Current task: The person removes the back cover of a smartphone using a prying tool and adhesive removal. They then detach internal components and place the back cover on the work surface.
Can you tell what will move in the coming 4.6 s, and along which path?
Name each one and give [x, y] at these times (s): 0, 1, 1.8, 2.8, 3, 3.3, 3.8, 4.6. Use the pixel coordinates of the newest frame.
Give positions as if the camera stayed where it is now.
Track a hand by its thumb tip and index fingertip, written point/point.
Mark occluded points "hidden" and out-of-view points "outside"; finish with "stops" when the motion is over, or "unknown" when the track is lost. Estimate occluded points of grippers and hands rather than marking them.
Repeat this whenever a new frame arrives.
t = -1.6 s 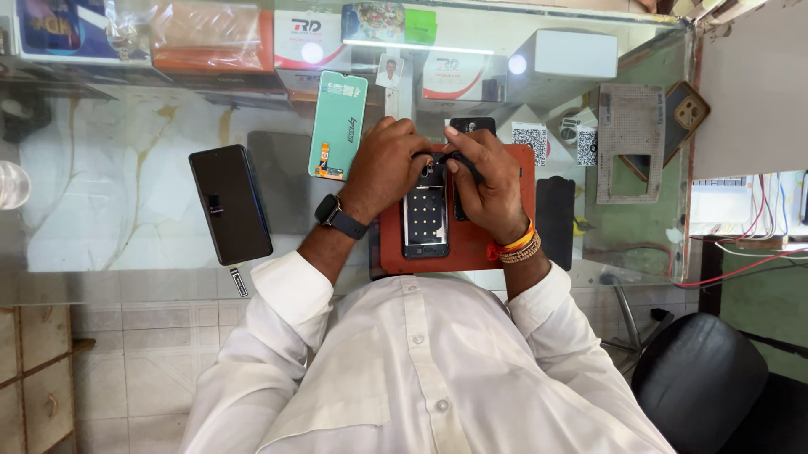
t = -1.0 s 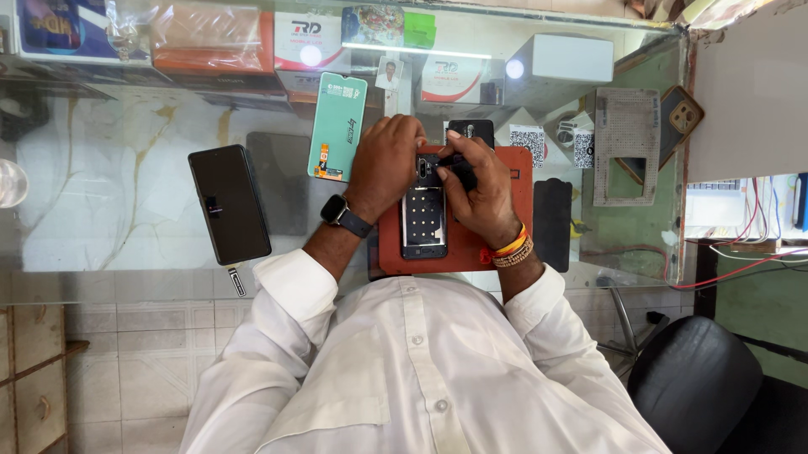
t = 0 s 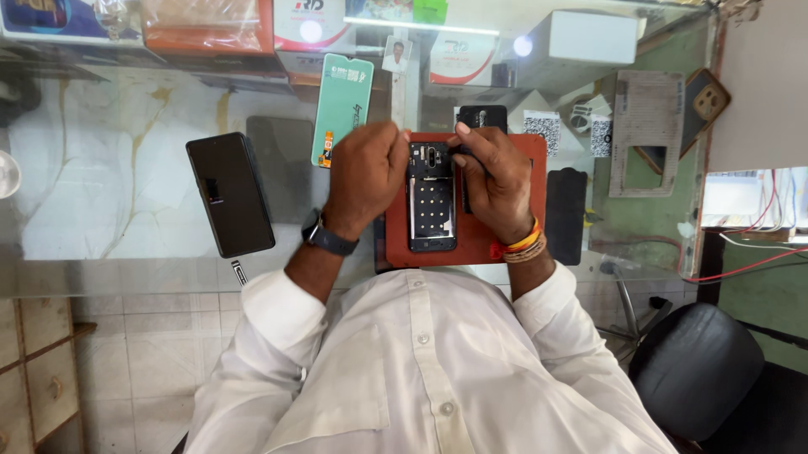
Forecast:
opened smartphone with exposed internals: [431, 197] [431, 199] [430, 200] [431, 198] [431, 198] [428, 179] [428, 179] [428, 195]
small dark precision screwdriver: [460, 146] [477, 143] [476, 173] [488, 171] [525, 186] [532, 192] [547, 210] hidden
left hand: [409, 132]/[389, 152] [419, 218]/[407, 201] [399, 213]/[406, 202] [409, 205]/[407, 201] [418, 203]/[420, 196] [480, 200]/[492, 185] [457, 183]/[470, 167] [389, 232]/[394, 193]
right hand: [456, 153]/[459, 122] [478, 146]/[503, 105] [474, 177]/[505, 145] [484, 176]/[520, 142] [513, 189]/[560, 158] [521, 194]/[571, 167] [532, 210]/[584, 185] [405, 240]/[458, 217]

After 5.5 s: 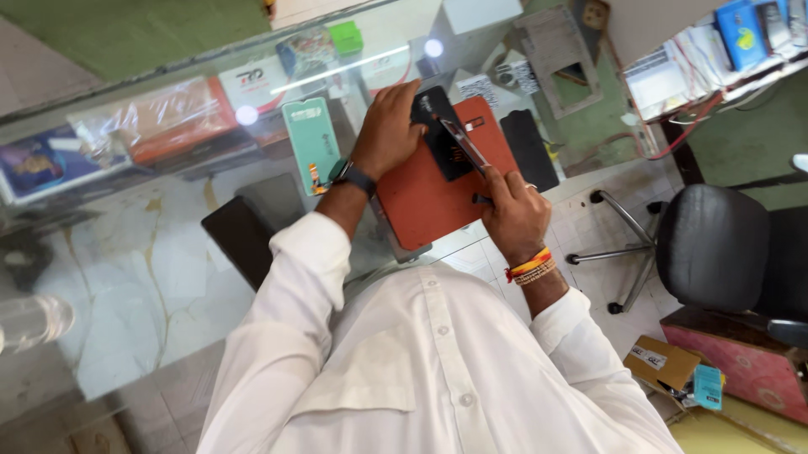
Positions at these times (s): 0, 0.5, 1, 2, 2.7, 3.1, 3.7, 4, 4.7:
opened smartphone with exposed internals: [457, 140] [472, 150] [477, 152] [488, 156] [461, 187] [431, 198] [412, 199] stops
small dark precision screwdriver: [484, 199] [488, 208] [493, 209] [511, 207] [513, 215] [486, 220] [457, 217] [460, 209] [444, 187]
left hand: [440, 117]/[434, 53] [441, 131]/[440, 72] [450, 150]/[455, 116] [447, 148]/[455, 113] [397, 196]/[401, 165] [375, 203]/[373, 189] [386, 204]/[377, 191] [382, 195]/[377, 177] [390, 199]/[379, 184]
right hand: [493, 191]/[484, 161] [497, 191]/[489, 161] [495, 185]/[494, 168] [503, 186]/[511, 179] [482, 212]/[479, 203] [449, 223]/[450, 212] [429, 229]/[447, 202] [437, 225]/[448, 202] [439, 203]/[435, 181]

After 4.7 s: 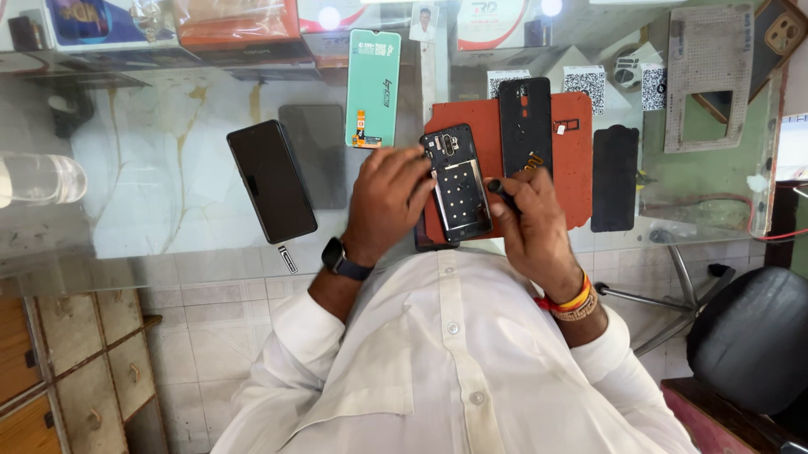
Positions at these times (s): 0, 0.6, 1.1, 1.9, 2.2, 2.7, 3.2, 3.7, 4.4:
small dark precision screwdriver: [500, 190] [476, 166] [461, 169] [448, 171] [453, 162] [454, 160] [457, 161] [474, 155] [457, 165]
left hand: [434, 180]/[429, 159] [446, 206]/[446, 176] [446, 206]/[446, 175] [448, 202]/[446, 169] [449, 203]/[445, 170] [448, 199]/[446, 169] [447, 200]/[446, 168] [450, 200]/[447, 169] [446, 204]/[440, 176]
right hand: [486, 206]/[492, 180] [473, 166]/[488, 139] [452, 177]/[467, 154] [446, 181]/[447, 157] [463, 173]/[456, 152] [459, 165]/[464, 137] [465, 168]/[468, 141] [476, 157]/[487, 121] [456, 169]/[464, 135]

